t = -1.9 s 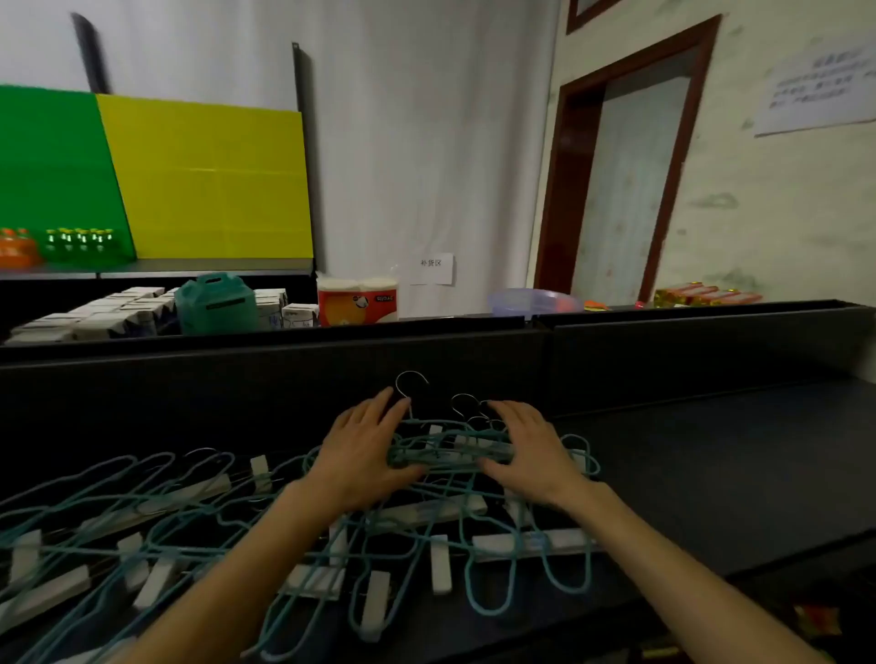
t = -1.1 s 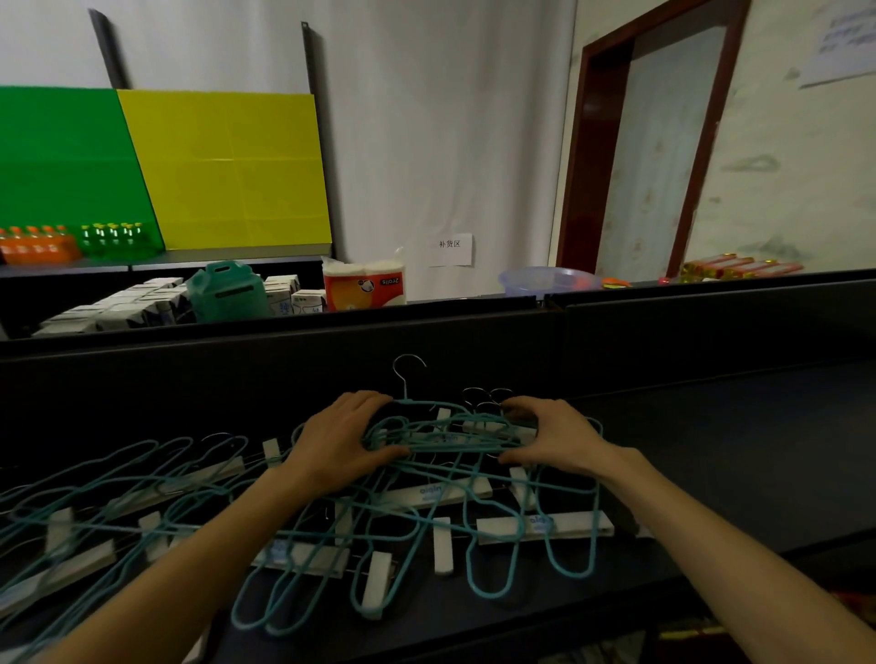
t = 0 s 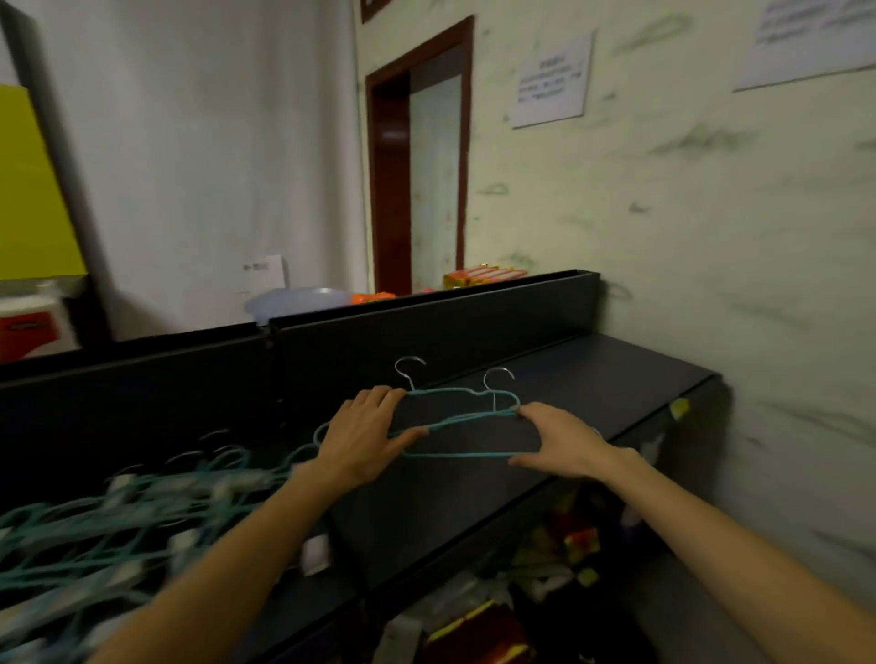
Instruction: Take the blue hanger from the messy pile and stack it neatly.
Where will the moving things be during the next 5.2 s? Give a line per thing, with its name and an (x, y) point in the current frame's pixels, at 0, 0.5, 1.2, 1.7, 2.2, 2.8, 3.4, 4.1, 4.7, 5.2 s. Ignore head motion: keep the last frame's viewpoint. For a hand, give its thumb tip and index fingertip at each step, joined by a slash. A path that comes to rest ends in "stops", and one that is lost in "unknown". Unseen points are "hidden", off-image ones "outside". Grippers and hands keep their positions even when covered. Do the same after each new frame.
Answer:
blue hanger: (413, 409) (578, 366) (587, 345) (612, 354) (606, 358) stops
blue hanger: (495, 435) (640, 381) (609, 355) (617, 354) (612, 358) stops
blue hanger: hidden hidden hidden hidden hidden hidden hidden (224, 451) (277, 435) (482, 432)
blue hanger: hidden hidden hidden hidden hidden hidden hidden hidden (113, 503) (308, 434)
left hand: (439, 424)/(416, 384) (596, 373)/(566, 351) (603, 349)/(574, 336) (627, 358)/(594, 342) (618, 362)/(586, 349) (592, 394)/(546, 375) (201, 618)/(101, 616) (118, 502)/(52, 448) (128, 529)/(116, 463) (355, 458)/(324, 403)
right hand: (518, 456)/(522, 406) (656, 397)/(644, 352) (631, 361)/(604, 327) (637, 356)/(616, 335) (634, 358)/(613, 344) (609, 370)/(595, 345) (272, 537)/(258, 470) (172, 474)/(204, 414) (228, 453)/(268, 394) (461, 446)/(485, 396)

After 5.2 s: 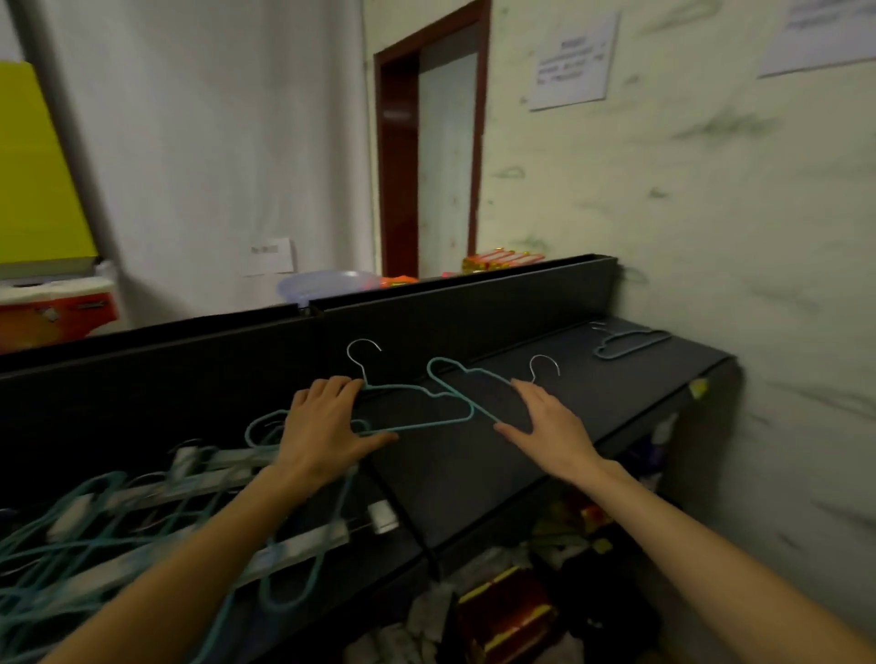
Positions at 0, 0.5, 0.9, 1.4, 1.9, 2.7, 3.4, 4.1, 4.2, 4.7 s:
blue hanger: (524, 408) (708, 367) (663, 339) (625, 338) (637, 336) (632, 337) (632, 339) hidden hidden hidden
blue hanger: (364, 409) (555, 353) (580, 327) (596, 328) (617, 328) (629, 336) (631, 337) hidden hidden hidden
left hand: (410, 431)/(375, 380) (582, 366)/(547, 339) (601, 336)/(570, 313) (617, 334)/(581, 320) (637, 334)/(593, 324) (651, 343)/(612, 329) (644, 344)/(608, 324) (488, 430)/(427, 430) (435, 471)/(360, 480) outside
right hand: (507, 420)/(525, 374) (698, 386)/(700, 347) (663, 354)/(647, 312) (636, 347)/(609, 307) (647, 341)/(615, 310) (660, 343)/(637, 324) (649, 340)/(624, 318) (506, 401)/(484, 367) (458, 436)/(432, 396) (70, 628)/(76, 506)

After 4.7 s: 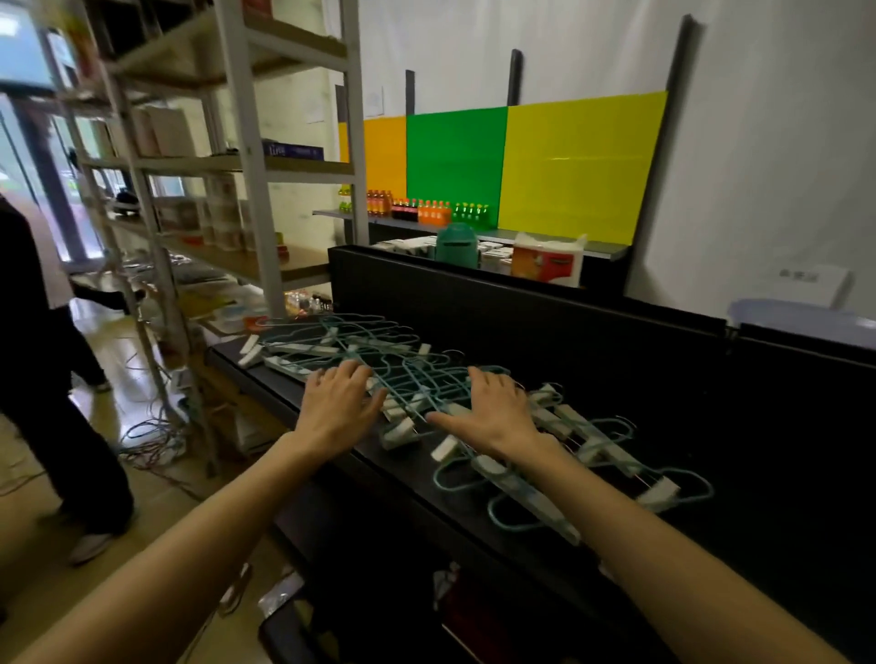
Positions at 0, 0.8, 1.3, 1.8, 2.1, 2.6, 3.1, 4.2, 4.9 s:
blue hanger: hidden (444, 356) (429, 344) (758, 537) outside hidden hidden hidden hidden
blue hanger: hidden (379, 367) (395, 348) (585, 419) outside outside outside hidden hidden
left hand: (386, 388)/(372, 374) (399, 398)/(424, 358) (406, 366)/(426, 333) (625, 470)/(635, 390) outside outside unknown
right hand: (427, 413)/(473, 367) (442, 375)/(475, 335) (455, 362)/(498, 322) (733, 523)/(813, 505) outside unknown

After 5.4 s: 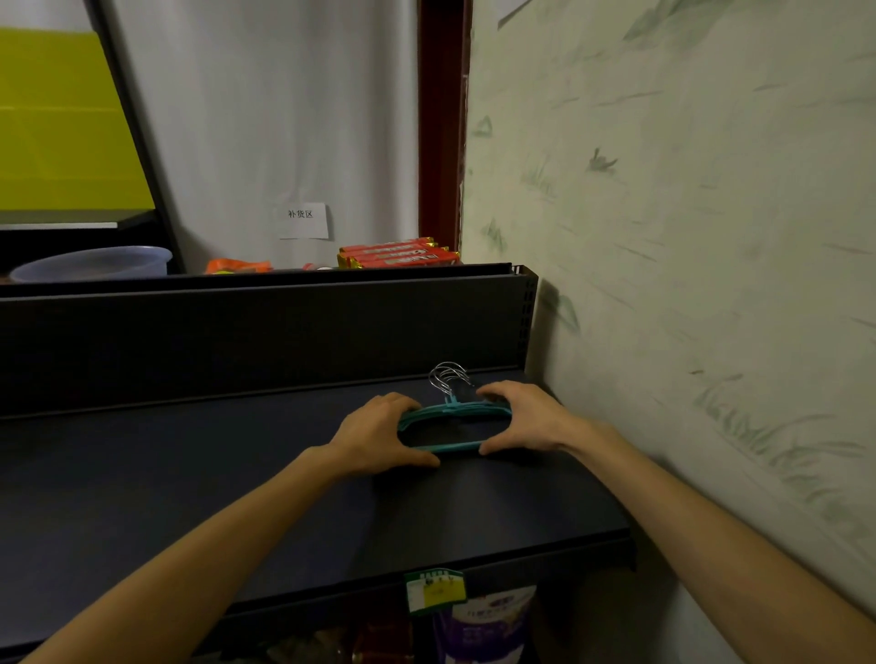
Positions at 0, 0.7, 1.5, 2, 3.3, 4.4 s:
blue hanger: (453, 427) (457, 425) (427, 436) stops
blue hanger: (450, 424) (455, 423) (426, 432) stops
left hand: (440, 457)/(420, 405) (439, 453)/(422, 400) outside outside outside outside
right hand: (479, 448)/(479, 388) (483, 448)/(482, 394) (47, 495)/(102, 431) outside outside outside

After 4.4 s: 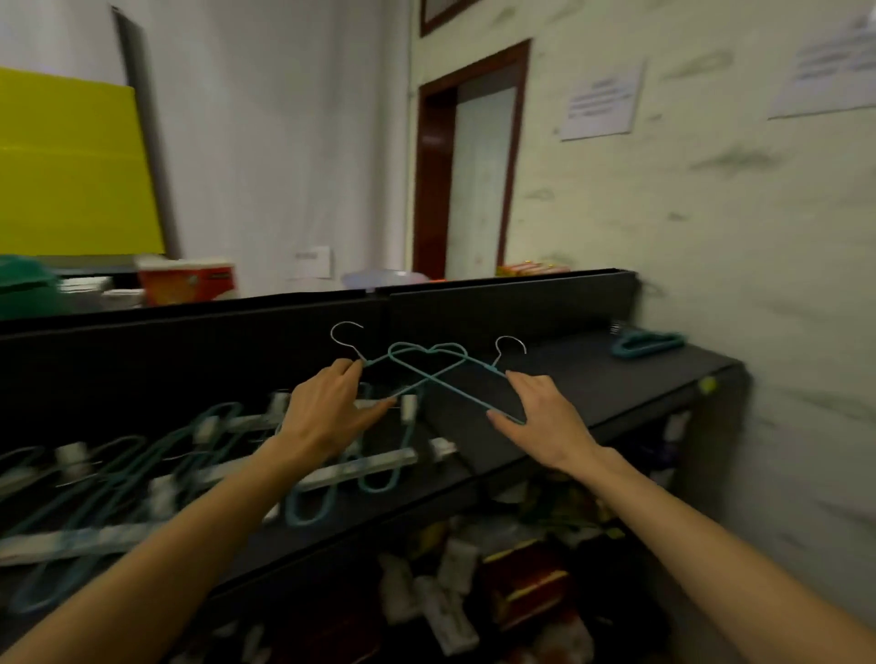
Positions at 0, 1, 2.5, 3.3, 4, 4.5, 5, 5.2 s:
blue hanger: (486, 387) (679, 344) (654, 336) stops
blue hanger: (375, 382) (614, 319) (651, 326) (645, 337) stops
left hand: (397, 396)/(363, 363) (627, 322)/(597, 311) (661, 332)/(635, 319) (657, 348)/(626, 336) (642, 334)/(606, 319) (504, 395)/(460, 377) (152, 537)/(61, 524) outside
right hand: (491, 409)/(510, 367) (698, 357)/(685, 328) (677, 337)/(659, 307) (672, 347)/(655, 334) (652, 328)/(642, 307) (535, 379)/(518, 356) (279, 449)/(251, 418) (102, 473)/(66, 436)

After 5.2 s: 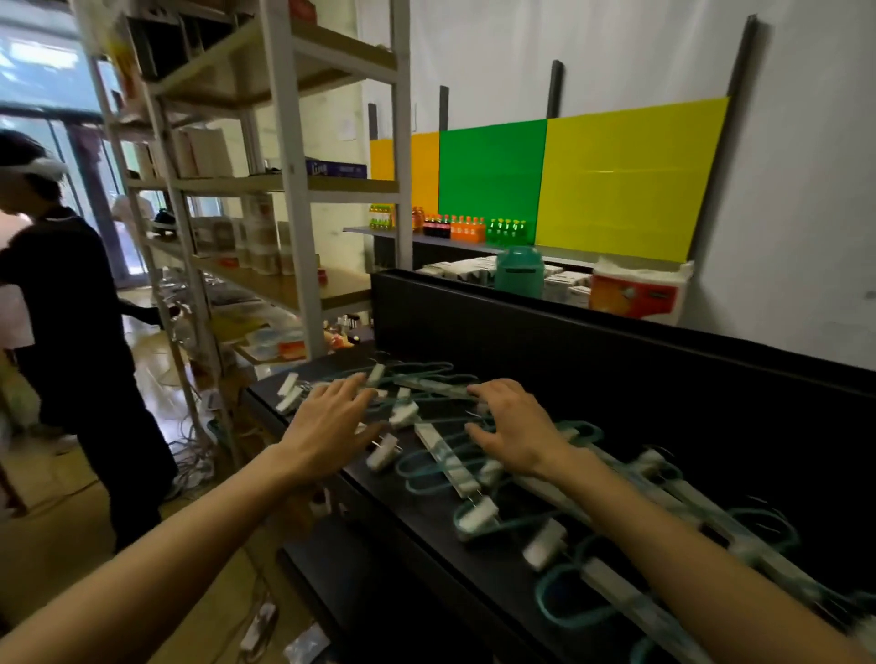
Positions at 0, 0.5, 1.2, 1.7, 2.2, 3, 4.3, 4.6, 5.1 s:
blue hanger: hidden (362, 374) (366, 349) (369, 349) (373, 335) (694, 488) hidden hidden hidden
blue hanger: hidden (415, 404) (415, 404) (412, 398) (394, 380) outside hidden hidden hidden
left hand: (389, 420)/(378, 388) (367, 374)/(361, 360) (372, 351)/(367, 353) (371, 352)/(376, 339) (367, 339)/(378, 325) (680, 512)/(700, 441) unknown
right hand: (465, 420)/(468, 382) (404, 372)/(428, 352) (412, 390)/(434, 366) (389, 399)/(417, 366) (368, 379)/(409, 352) outside unknown

